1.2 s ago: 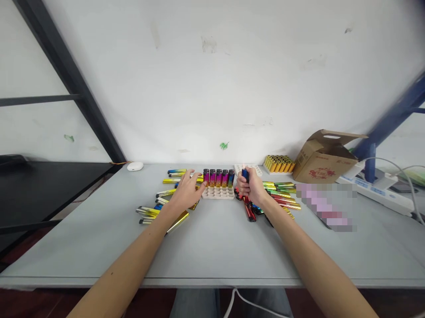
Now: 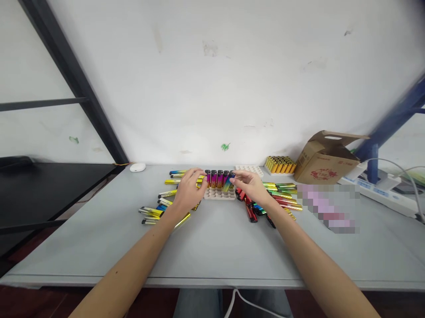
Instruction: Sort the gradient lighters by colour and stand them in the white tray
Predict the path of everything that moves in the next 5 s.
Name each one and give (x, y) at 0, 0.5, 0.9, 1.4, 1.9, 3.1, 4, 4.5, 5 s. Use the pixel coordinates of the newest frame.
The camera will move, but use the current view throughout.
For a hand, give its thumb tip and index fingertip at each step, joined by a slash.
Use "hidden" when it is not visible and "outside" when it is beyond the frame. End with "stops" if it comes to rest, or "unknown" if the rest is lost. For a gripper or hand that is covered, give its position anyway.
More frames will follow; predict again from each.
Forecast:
blue-yellow gradient lighter: (229, 182) (217, 185) (208, 181) stops
blue-yellow gradient lighter: (179, 172) (179, 172) (179, 172) (179, 172) (179, 172) (177, 172) (200, 177) (204, 183) (206, 185)
left hand: (205, 178)/(208, 177) (216, 188)/(217, 185) (208, 184)/(206, 186) (208, 186)/(203, 187) (180, 174)/(177, 168) (177, 172)/(176, 167) (194, 163)/(207, 173) (203, 170)/(206, 183) (206, 175)/(208, 184)
right hand: (231, 180)/(230, 176) (225, 184)/(224, 181) (234, 176)/(233, 178) (238, 174)/(236, 176) (240, 173)/(238, 176) (239, 173)/(236, 176) (236, 176)/(232, 178) stops

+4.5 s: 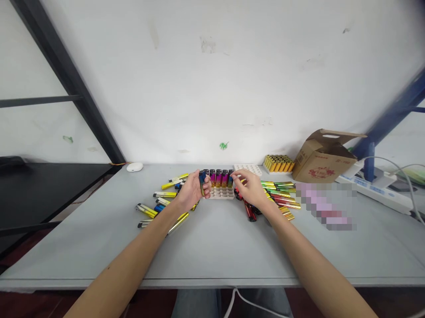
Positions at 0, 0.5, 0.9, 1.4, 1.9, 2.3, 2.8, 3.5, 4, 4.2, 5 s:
blue-yellow gradient lighter: (203, 183) (204, 185) (204, 185) (206, 187) (208, 186) (215, 192) (219, 191) (217, 185) (215, 184) (213, 182) (212, 180)
left hand: (201, 170)/(205, 182) (204, 174)/(207, 183) (204, 178)/(207, 184) (206, 179)/(208, 186) (208, 174)/(212, 186) (225, 192)/(227, 195) (228, 199)/(231, 202) (210, 187)/(209, 170) (210, 187)/(209, 171) (209, 186)/(207, 169) (209, 185)/(205, 169)
right hand: (234, 176)/(230, 178) (234, 177)/(229, 178) (234, 178)/(229, 178) (234, 177)/(230, 178) (234, 178)/(230, 178) (232, 179)/(228, 178) (221, 193)/(220, 190) (218, 185)/(217, 183) (216, 185)/(214, 183) (218, 185)/(214, 180) (265, 184)/(252, 175)

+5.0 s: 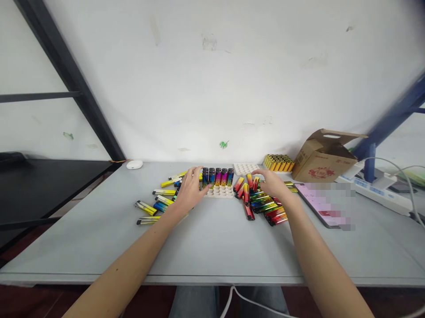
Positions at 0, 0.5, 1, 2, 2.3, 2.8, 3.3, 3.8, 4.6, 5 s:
blue-yellow gradient lighter: hidden hidden (254, 182) (251, 175) (250, 170) (250, 170) (248, 173) (252, 177) (250, 178) (246, 179)
right hand: (264, 184)/(252, 174) (260, 185)/(252, 183) (252, 189)/(249, 189) (250, 171)/(253, 168) (246, 166)/(242, 165) (253, 159)/(243, 163) (247, 164)/(246, 170) (250, 166)/(253, 177) (249, 169)/(249, 178) (245, 169)/(243, 181)

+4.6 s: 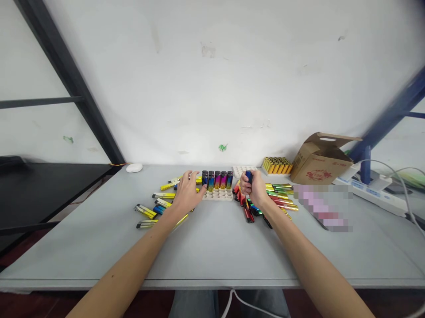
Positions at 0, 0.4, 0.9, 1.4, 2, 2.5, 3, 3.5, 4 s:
blue-yellow gradient lighter: (249, 180) (246, 182) (235, 179) (220, 185) (218, 185) (217, 182) stops
blue-yellow gradient lighter: hidden hidden hidden hidden hidden hidden (253, 201) (252, 186) (221, 185)
left hand: (204, 184)/(200, 173) (204, 184)/(200, 173) (203, 183)/(199, 172) (203, 184)/(201, 172) (212, 192)/(221, 180) (213, 191)/(216, 175) (210, 186)/(210, 173) (210, 185)/(211, 175) (226, 191)/(226, 194)
right hand: (248, 171)/(248, 180) (244, 171)/(242, 184) (236, 173)/(229, 174) (222, 187)/(218, 182) (221, 185)/(221, 179) (247, 183)/(243, 183) (259, 211)/(251, 202) (247, 192)/(245, 188) (225, 182)/(224, 177)

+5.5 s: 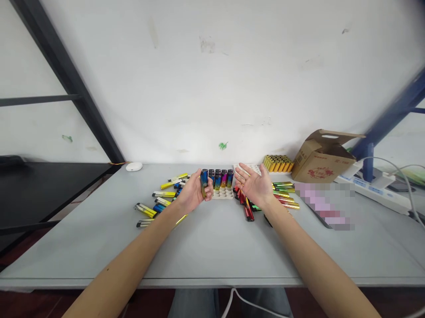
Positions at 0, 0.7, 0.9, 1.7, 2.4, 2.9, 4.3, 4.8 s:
blue-yellow gradient lighter: (205, 183) (204, 185) (204, 185) (206, 187) (217, 191) (233, 175) (223, 180) (223, 180)
left hand: (202, 168)/(208, 184) (205, 176)/(206, 186) (204, 176)/(206, 186) (206, 177)/(208, 188) (226, 195)/(230, 196) (220, 186)/(224, 189) (195, 196)/(196, 197) (199, 188)/(199, 191)
right hand: (259, 164)/(243, 163) (259, 164)/(241, 164) (258, 164)/(241, 164) (256, 164)/(239, 166) (225, 186)/(221, 180) (238, 172)/(238, 170) (233, 179)/(230, 176) (235, 179)/(231, 177)

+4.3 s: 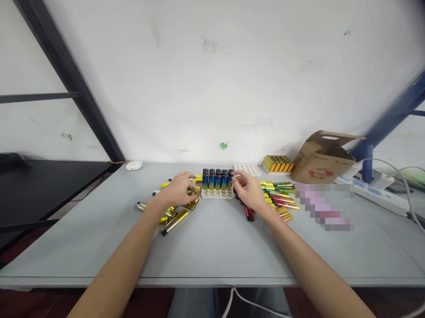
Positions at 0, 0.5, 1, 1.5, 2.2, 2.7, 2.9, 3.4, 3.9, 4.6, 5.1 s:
blue-yellow gradient lighter: hidden (192, 188) (212, 182) (222, 176) (205, 176) (201, 178) (204, 181) (209, 188) (211, 190) (215, 194) (235, 175)
left hand: (195, 195)/(196, 197) (200, 188)/(200, 191) (206, 180)/(214, 174) (217, 191)/(225, 186) (205, 170)/(212, 173) (197, 167)/(209, 176) (199, 169)/(206, 182) (210, 179)/(213, 188) (211, 179)/(213, 190) (210, 173)/(224, 198) (203, 168)/(219, 183)
right hand: (234, 179)/(231, 176) (235, 179)/(231, 177) (229, 175)/(216, 188) (226, 181)/(222, 183) (235, 170)/(221, 176) (249, 166)/(230, 170) (248, 165)/(230, 170) (248, 166)/(229, 171) (249, 164)/(231, 170) (219, 191)/(217, 188) (240, 170)/(240, 170)

